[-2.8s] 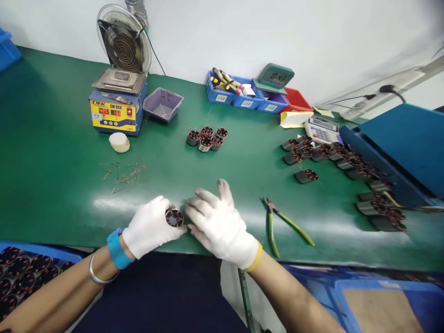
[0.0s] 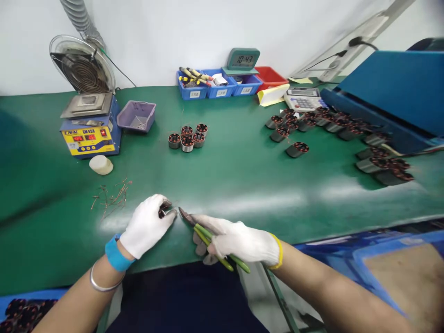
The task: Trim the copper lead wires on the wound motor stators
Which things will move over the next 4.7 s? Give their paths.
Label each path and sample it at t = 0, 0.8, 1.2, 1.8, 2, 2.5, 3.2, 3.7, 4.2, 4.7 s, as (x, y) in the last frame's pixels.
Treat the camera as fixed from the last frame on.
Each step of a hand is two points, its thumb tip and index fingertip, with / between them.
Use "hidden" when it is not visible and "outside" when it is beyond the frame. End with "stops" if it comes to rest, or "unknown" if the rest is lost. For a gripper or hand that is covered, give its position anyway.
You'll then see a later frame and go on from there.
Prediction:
green-handled cutting pliers: (205, 234) (197, 220) (213, 222) (198, 241) (191, 235) (190, 227) (196, 228) (194, 216) (194, 216) (226, 221)
copper-wound motor stator: (164, 210) (162, 213) (149, 218) (157, 214) (157, 215) (159, 214) (186, 201) (345, 163) stops
left hand: (173, 210)/(170, 210) (170, 216)/(166, 202) (142, 204)/(140, 189) (162, 211)/(160, 217) (164, 210)/(163, 215) (165, 212)/(164, 214) (131, 196)/(128, 192) (154, 204)/(151, 199) (157, 205)/(153, 200) (207, 203)/(203, 181)
right hand: (213, 253)/(184, 220) (202, 239)/(181, 216) (212, 231)/(197, 211) (197, 260)/(180, 232) (188, 254)/(175, 228) (186, 238)/(176, 226) (188, 206)/(187, 192) (259, 158)/(280, 142) (205, 169)/(200, 150) (242, 254)/(229, 231)

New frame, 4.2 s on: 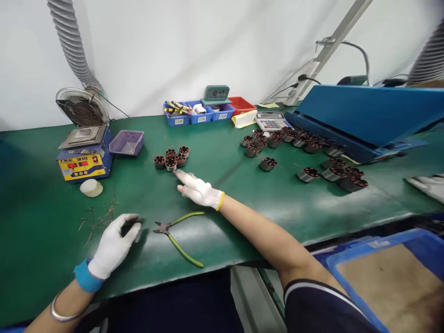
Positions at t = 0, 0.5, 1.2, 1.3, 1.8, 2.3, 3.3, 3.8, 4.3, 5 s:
green-handled cutting pliers: (176, 232) (206, 236) (231, 208) (230, 207) (234, 199) stops
copper-wound motor stator: (160, 162) (160, 162) (160, 162) (160, 162) (158, 203) (159, 229) (161, 235) (158, 234) (157, 236) (156, 245)
left hand: (139, 223)/(137, 219) (185, 219)/(182, 198) (157, 197)/(139, 177) (161, 181)/(141, 158) (165, 209)/(151, 177) (166, 230)/(154, 197) (143, 241)/(153, 202) (159, 238)/(154, 227) (157, 244)/(159, 222) (156, 250)/(163, 233)
right hand: (183, 187)/(180, 171) (218, 268)/(206, 245) (226, 228)/(223, 213) (225, 227)/(222, 212) (213, 223)/(216, 204) (164, 249)/(147, 238) (172, 225)/(176, 228) (170, 234)/(166, 229) (173, 235)/(173, 233) (187, 239)/(177, 238)

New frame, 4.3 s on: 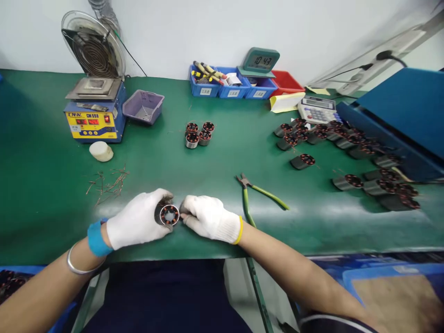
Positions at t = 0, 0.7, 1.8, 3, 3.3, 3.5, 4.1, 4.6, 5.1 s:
copper-wound motor stator: (167, 214) (166, 222) (168, 219) (168, 221) (165, 222) (166, 223) (164, 233) (174, 234) (170, 247)
left hand: (168, 223)/(172, 200) (166, 227)/(175, 212) (171, 226)/(173, 217) (173, 224)/(178, 202) (167, 232)/(169, 213) (170, 230)/(169, 218) (173, 256)/(178, 240) (171, 255)/(167, 247) (167, 260)/(176, 246)
right hand: (184, 215)/(184, 213) (199, 222)/(187, 218) (183, 211)/(182, 214) (183, 239)/(182, 231) (179, 229)/(177, 215) (179, 227)/(181, 222) (182, 230)/(190, 244) (188, 235)/(196, 248) (187, 234)/(196, 245)

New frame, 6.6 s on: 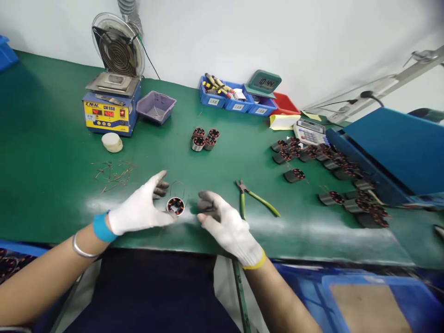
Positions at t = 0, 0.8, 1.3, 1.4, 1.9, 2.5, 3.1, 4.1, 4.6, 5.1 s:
copper-wound motor stator: (175, 207) (171, 211) (170, 211) (171, 210) (171, 210) (173, 214) (178, 219) (173, 227) (169, 217) (167, 217)
left hand: (174, 216)/(167, 171) (170, 218)/(177, 177) (172, 219)/(173, 174) (173, 219)/(172, 175) (173, 217)/(174, 176) (174, 223)/(180, 182) (168, 244)/(180, 229) (177, 236)/(182, 217) (165, 224)/(180, 200) (170, 222)/(168, 211)
right hand: (198, 214)/(198, 196) (181, 191)/(180, 194) (192, 209)/(188, 193) (182, 201)/(176, 184) (188, 232)/(184, 223) (187, 216)/(187, 217) (193, 225)/(194, 231) (190, 229)/(190, 234) (202, 222)/(196, 206) (185, 228)/(184, 224)

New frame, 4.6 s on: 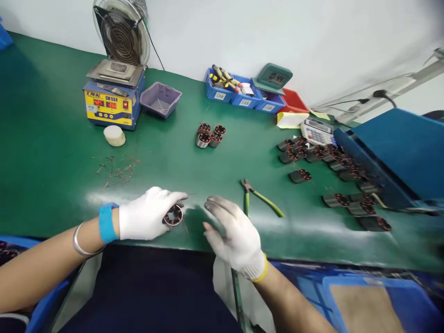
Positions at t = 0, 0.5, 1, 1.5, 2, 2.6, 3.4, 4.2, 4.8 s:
copper-wound motor stator: (173, 216) (171, 215) (171, 215) (171, 215) (175, 218) (176, 234) (175, 221) (172, 225) (169, 211)
left hand: (169, 222)/(185, 198) (174, 220)/(171, 209) (172, 219)/(172, 210) (173, 220)/(171, 210) (177, 225)/(177, 201) (166, 241)/(171, 226) (176, 224)/(182, 214) (176, 231)/(178, 218) (175, 216)/(168, 209)
right hand: (207, 222)/(202, 205) (189, 226)/(188, 222) (193, 228)/(188, 214) (190, 220)/(186, 212) (192, 218)/(187, 216) (193, 224)/(188, 227) (190, 219)/(187, 218) (193, 214)/(196, 227) (199, 200)/(192, 199)

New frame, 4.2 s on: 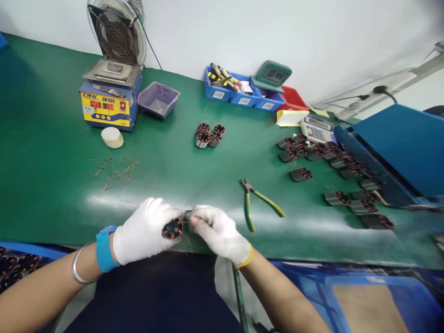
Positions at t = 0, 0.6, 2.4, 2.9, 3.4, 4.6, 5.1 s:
green-handled cutting pliers: (256, 199) (256, 199) (256, 199) hidden hidden (238, 208) (202, 225)
copper-wound motor stator: (173, 228) (170, 214) (171, 216) hidden hidden (175, 197) (174, 198)
left hand: (177, 234)/(178, 220) (175, 219)/(168, 211) (170, 227)/(164, 202) (172, 225)/(175, 218) (167, 219)/(164, 210) (174, 196)/(175, 197) (176, 196)/(175, 197)
right hand: (194, 217)/(197, 230) (200, 202)/(193, 201) (188, 212)/(179, 214) unknown

